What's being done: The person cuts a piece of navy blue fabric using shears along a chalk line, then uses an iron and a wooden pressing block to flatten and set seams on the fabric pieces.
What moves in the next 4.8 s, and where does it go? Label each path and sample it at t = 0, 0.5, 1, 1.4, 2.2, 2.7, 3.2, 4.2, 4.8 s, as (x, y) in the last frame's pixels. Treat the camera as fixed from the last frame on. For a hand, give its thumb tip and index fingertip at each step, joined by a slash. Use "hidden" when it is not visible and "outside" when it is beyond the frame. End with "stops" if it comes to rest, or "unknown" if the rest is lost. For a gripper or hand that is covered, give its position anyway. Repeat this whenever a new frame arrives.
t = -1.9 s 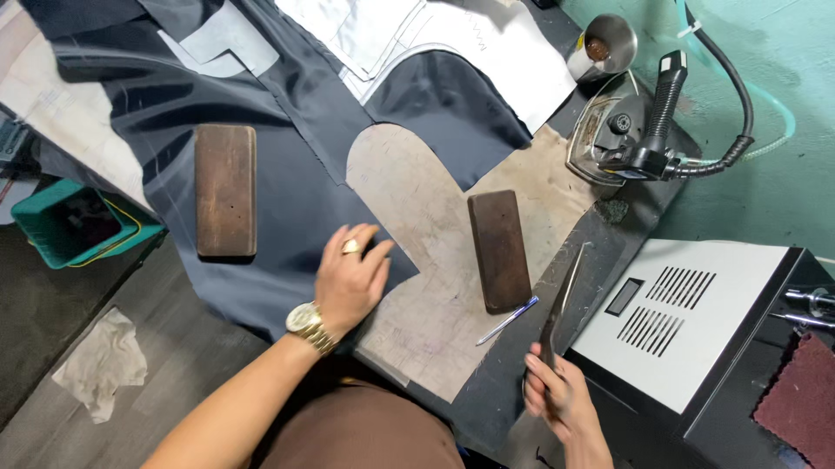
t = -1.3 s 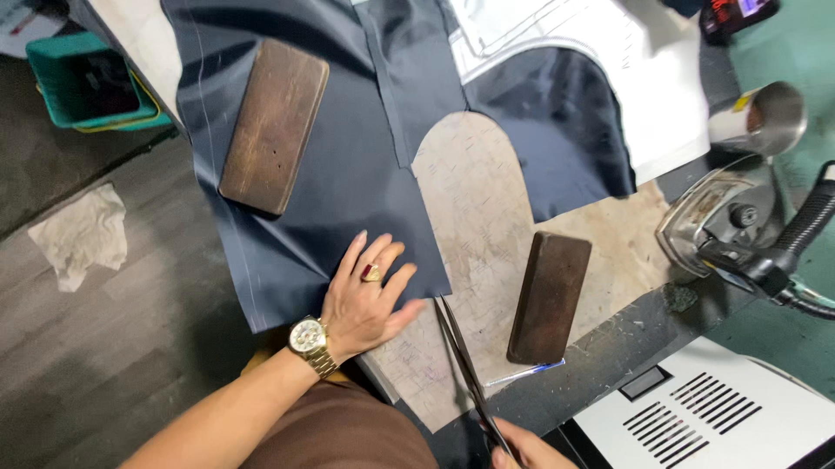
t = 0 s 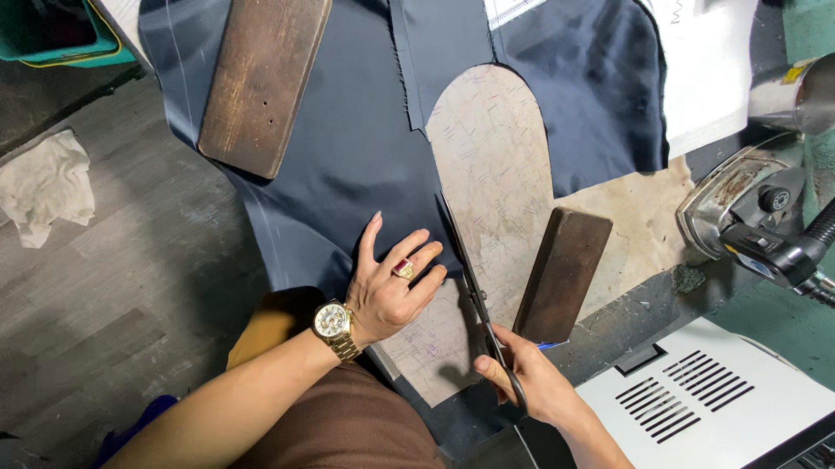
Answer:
large metal tailor's shears: (479, 302) (481, 302) (482, 311) (480, 309) (473, 290) (467, 269) (465, 269) (450, 260) (445, 255)
left hand: (436, 267)/(438, 272) (434, 268)/(438, 272) (434, 265)/(436, 272) (434, 265)/(436, 272) (431, 265)/(434, 271) (430, 272)/(432, 273) (426, 270)/(430, 272) (419, 269)/(423, 268) (415, 271)/(422, 269)
right hand: (474, 360)/(469, 348) (483, 367)/(467, 342) (476, 376)/(472, 347) (471, 373)/(474, 363) (461, 354)/(475, 351) (454, 338)/(458, 314) (454, 336)/(462, 330) (429, 320)/(439, 320) (416, 313)/(430, 320)

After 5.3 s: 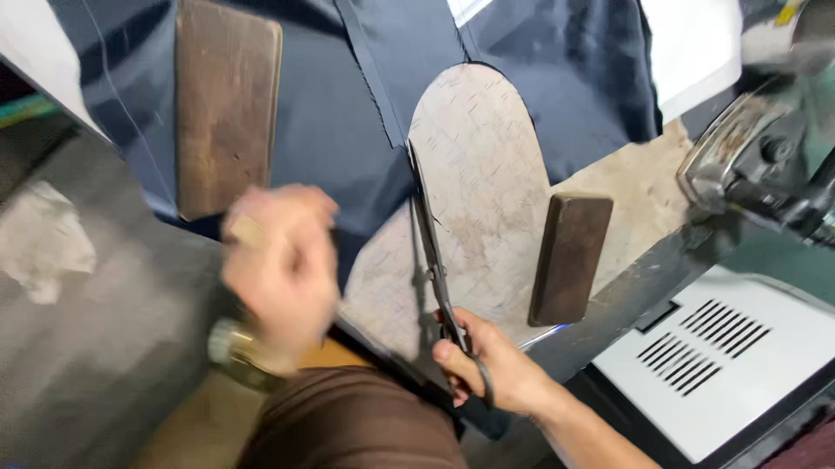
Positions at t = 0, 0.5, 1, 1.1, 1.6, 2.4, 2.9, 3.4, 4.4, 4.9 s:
large metal tailor's shears: (436, 274) (416, 284) (398, 270) (397, 266) (386, 260) (373, 255) (367, 245) (359, 238) (346, 217) (344, 203)
navy jacket piece with lining: (346, 111) (321, 21) outside stops
brown wooden pressing block: (227, 111) (216, 65) stops
left hand: (294, 209)/(330, 217) (389, 182)/(372, 170) (389, 169)/(375, 170) (387, 168)/(373, 166) (384, 161)/(372, 161) (380, 162)/(368, 162) (380, 160)/(369, 161) (376, 158)/(372, 155) (367, 141)/(360, 143) (360, 127)/(359, 131)
right hand: (432, 343)/(433, 340) (412, 353)/(392, 340) (370, 331)/(374, 329) (367, 322)/(381, 336) (348, 316)/(365, 326) (334, 302)/(340, 319) (322, 292)/(324, 303) (308, 283)/(315, 292) (285, 246)/(290, 271) (275, 231)/(283, 258)

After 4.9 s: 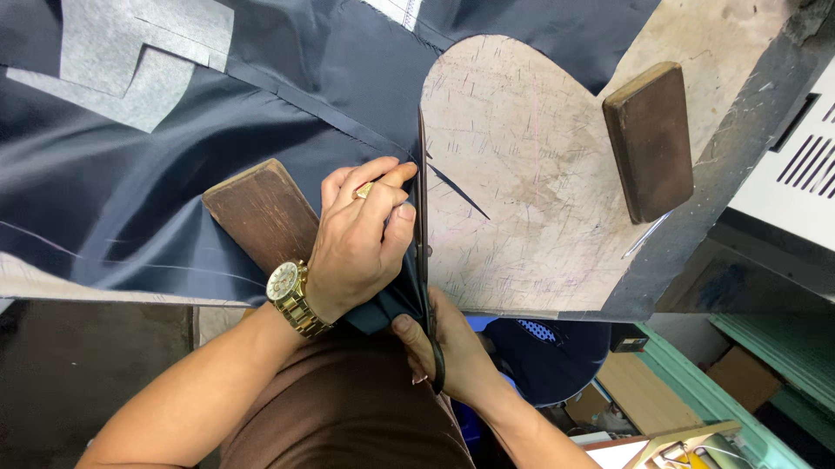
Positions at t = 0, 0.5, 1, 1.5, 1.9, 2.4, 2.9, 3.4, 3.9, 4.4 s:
large metal tailor's shears: (424, 251) (413, 250) (411, 244) (468, 270) (437, 119) (543, 305) (607, 219) (575, 125) (598, 102) (580, 181)
navy jacket piece with lining: (298, 98) (298, 98) (298, 98) (298, 98) (310, 62) (291, 34) (303, 58) (312, 58) (307, 68) (311, 80)
brown wooden pressing block: (271, 224) (271, 224) (271, 224) (271, 224) (271, 224) (271, 224) (294, 259) stops
left hand: (404, 207)/(404, 206) (399, 204)/(399, 200) (395, 199)/(394, 199) (400, 203)/(398, 200) (388, 205)/(391, 206) (416, 290)/(430, 259) (521, 340)/(513, 299) (454, 234)/(454, 207) (455, 227)/(454, 204) (443, 219)/(439, 202)
right hand: (395, 316)/(408, 319) (378, 313)/(391, 317) (375, 309)/(388, 313) (428, 328)/(437, 310) (446, 164)/(478, 129) (516, 341)/(537, 326) (574, 278)/(577, 261) (580, 194)/(563, 169) (612, 181)/(604, 170) (657, 212)/(655, 211)

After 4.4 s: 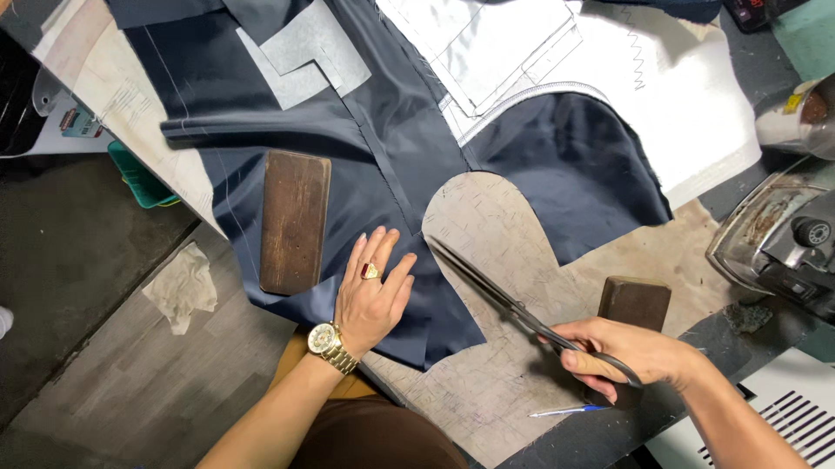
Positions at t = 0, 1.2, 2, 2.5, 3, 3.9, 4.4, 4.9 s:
large metal tailor's shears: (517, 310) (608, 307) (510, 247) (496, 222) (493, 217) (484, 216) (492, 220) (528, 372)
navy jacket piece with lining: (385, 130) (385, 130) (373, 77) (385, 83) (384, 80) (384, 82) (385, 83) (385, 95)
brown wooden pressing block: (295, 221) (503, 289) (525, 298) stops
left hand: (406, 272)/(411, 257) (520, 302)/(531, 308) (344, 172)/(349, 160) (373, 188)/(376, 182) (374, 185)/(383, 193) (384, 176)/(393, 187) (384, 181)/(396, 190) (369, 211)/(374, 177)
right hand: (556, 363)/(561, 371) (640, 393)/(596, 366) (552, 284)/(533, 300) (542, 238)/(577, 258) (540, 235)/(558, 252) (531, 232)/(536, 259) (536, 247)/(533, 263) (512, 442)/(520, 447)

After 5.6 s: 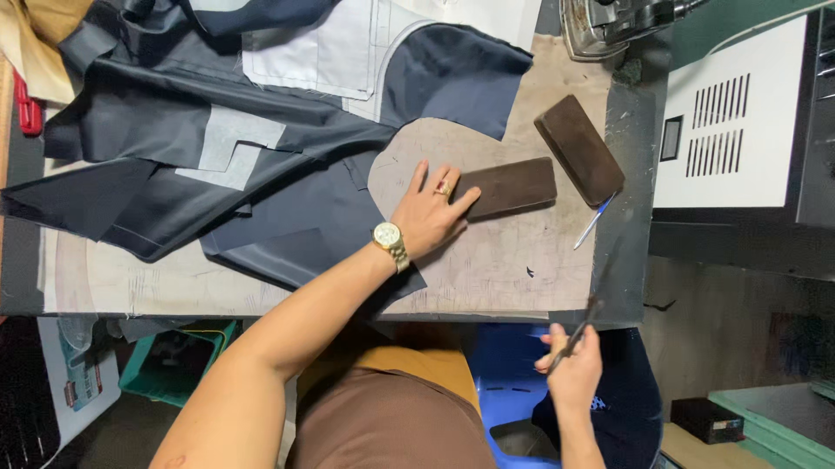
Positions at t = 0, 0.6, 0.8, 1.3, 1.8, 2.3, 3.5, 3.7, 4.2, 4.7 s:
large metal tailor's shears: (587, 317) (610, 248) (612, 246) stops
navy jacket piece with lining: (307, 143) (307, 143) (308, 154) (310, 154) (310, 152) (322, 159) (320, 140) (316, 136) (286, 165) (319, 190)
brown wooden pressing block: (502, 189) (525, 214) (525, 214) (518, 189) (536, 195) stops
left hand: (465, 222)/(476, 188) (541, 355)/(553, 338) (363, 239)/(357, 223) (375, 272)/(377, 249) (343, 281)/(344, 255) (335, 230)/(345, 196) (190, 30)/(190, 2) (204, 8)/outside (144, 128)/(153, 116) (120, 244)/(131, 232)
right hand: (554, 326)/(567, 323) (579, 290)/(601, 276) (590, 289)/(606, 277) (486, 212)/(499, 176) (404, 269)/(414, 241) (394, 256)/(425, 232) outside outside (342, 145)/(340, 134) (333, 68)/(347, 76)

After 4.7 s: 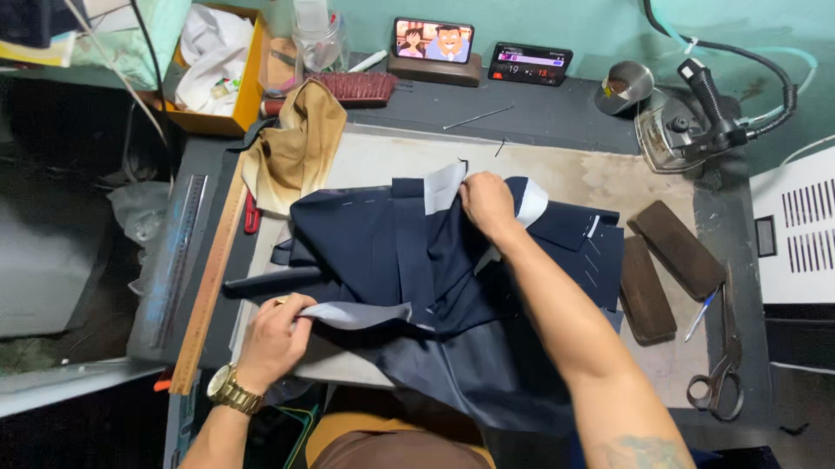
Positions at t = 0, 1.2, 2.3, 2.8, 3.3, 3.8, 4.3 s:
navy jacket piece with lining: (437, 280) (421, 333) (515, 428) (424, 317) (397, 245) (402, 252) (394, 278)
left hand: (305, 317)/(315, 308) (378, 388)/(379, 319) (352, 342)/(333, 325) (356, 207)/(326, 192) (342, 127)/(350, 103) (381, 168)/(388, 165) (358, 198)/(359, 191)
right hand: (461, 187)/(469, 193) (404, 366)/(435, 280) outside (744, 215)/(740, 221) (488, 238)/(490, 229) (472, 223)/(488, 200) (517, 211)/(525, 200)

